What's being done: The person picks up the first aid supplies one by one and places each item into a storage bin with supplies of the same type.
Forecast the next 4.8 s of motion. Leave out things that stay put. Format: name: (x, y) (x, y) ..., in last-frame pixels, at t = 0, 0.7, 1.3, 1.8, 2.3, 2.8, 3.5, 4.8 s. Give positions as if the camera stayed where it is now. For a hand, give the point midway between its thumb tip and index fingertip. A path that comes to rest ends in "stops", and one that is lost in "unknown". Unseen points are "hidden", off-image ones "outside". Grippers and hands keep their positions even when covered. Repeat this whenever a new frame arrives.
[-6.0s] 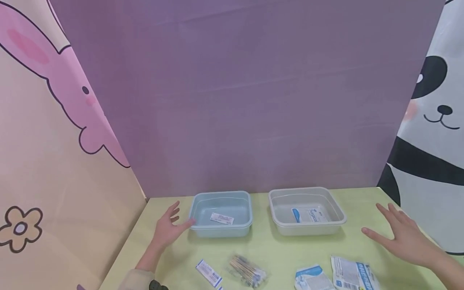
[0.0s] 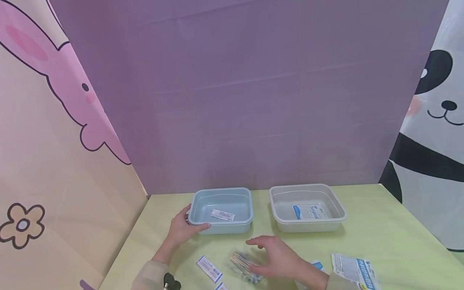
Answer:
clear bag of cotton swabs: (246, 267) (246, 264) (247, 263) (249, 249) (251, 233) (247, 219) (245, 208) (232, 203)
right hand: (256, 250) (254, 262) (257, 261) (259, 246) (262, 230) (260, 216) (258, 207) (245, 201)

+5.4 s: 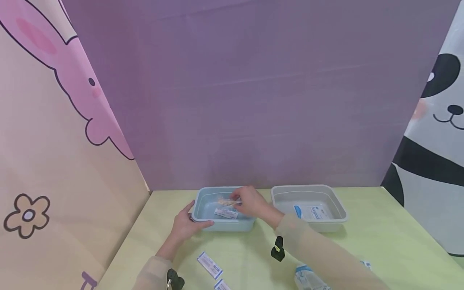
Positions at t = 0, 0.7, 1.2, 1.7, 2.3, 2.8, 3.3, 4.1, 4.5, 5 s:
clear bag of cotton swabs: (228, 203) (225, 207) (225, 208) (226, 210) (226, 210) (226, 212) stops
right hand: (241, 200) (239, 203) (240, 203) (241, 205) (242, 207) (241, 207) (238, 204) (230, 218) (230, 239) (232, 261)

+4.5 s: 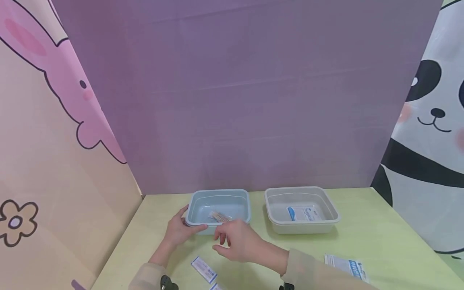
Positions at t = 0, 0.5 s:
right hand: (225, 241) (227, 264)

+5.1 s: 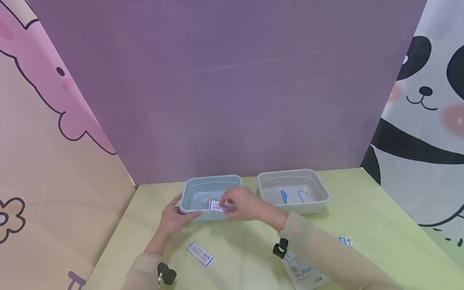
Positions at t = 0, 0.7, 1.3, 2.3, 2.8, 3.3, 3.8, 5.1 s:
white and blue wrapped adhesive bandage: (222, 206) (224, 200) (223, 197) (222, 194) (222, 193) (222, 195) (221, 196) (222, 201)
right hand: (233, 207) (234, 200) (232, 197) (232, 194) (232, 193) (232, 193) (231, 195) (232, 199)

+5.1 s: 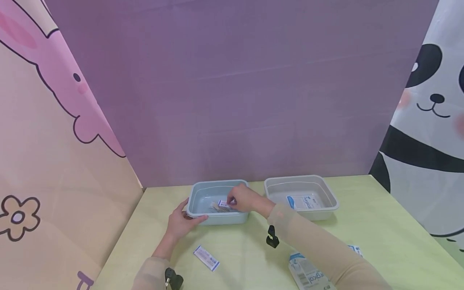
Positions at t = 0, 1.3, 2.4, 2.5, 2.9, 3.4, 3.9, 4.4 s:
right hand: (238, 203) (228, 202) (223, 212) (223, 213) (221, 219) (219, 226) (217, 232) (216, 243)

